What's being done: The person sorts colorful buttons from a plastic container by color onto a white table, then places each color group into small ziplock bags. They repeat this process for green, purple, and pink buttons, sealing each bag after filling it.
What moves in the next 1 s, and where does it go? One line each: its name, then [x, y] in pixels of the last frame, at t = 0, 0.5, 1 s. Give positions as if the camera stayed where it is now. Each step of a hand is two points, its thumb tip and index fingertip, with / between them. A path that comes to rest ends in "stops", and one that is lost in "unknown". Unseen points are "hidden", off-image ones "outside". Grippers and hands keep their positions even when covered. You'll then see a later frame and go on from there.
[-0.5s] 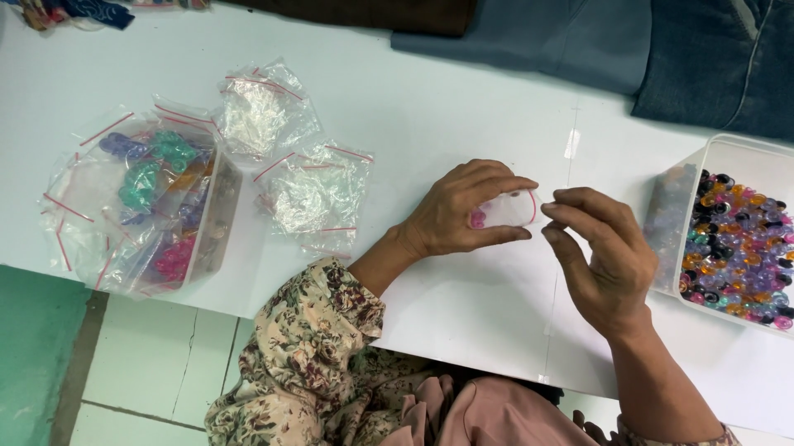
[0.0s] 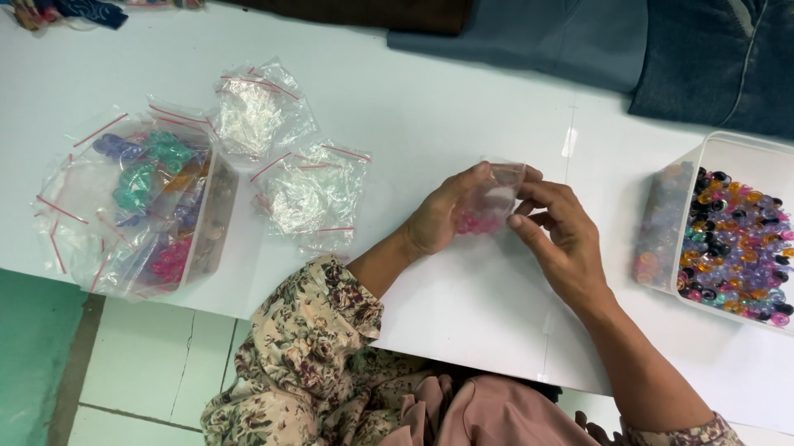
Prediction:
small ziplock bag of pink buttons: [489, 199] [556, 180] [550, 189]
left hand: [486, 165]/[538, 171] [521, 204]/[522, 190] [520, 217]/[517, 202]
right hand: [512, 218]/[520, 184] [547, 198]/[548, 194] [532, 204]/[530, 206]

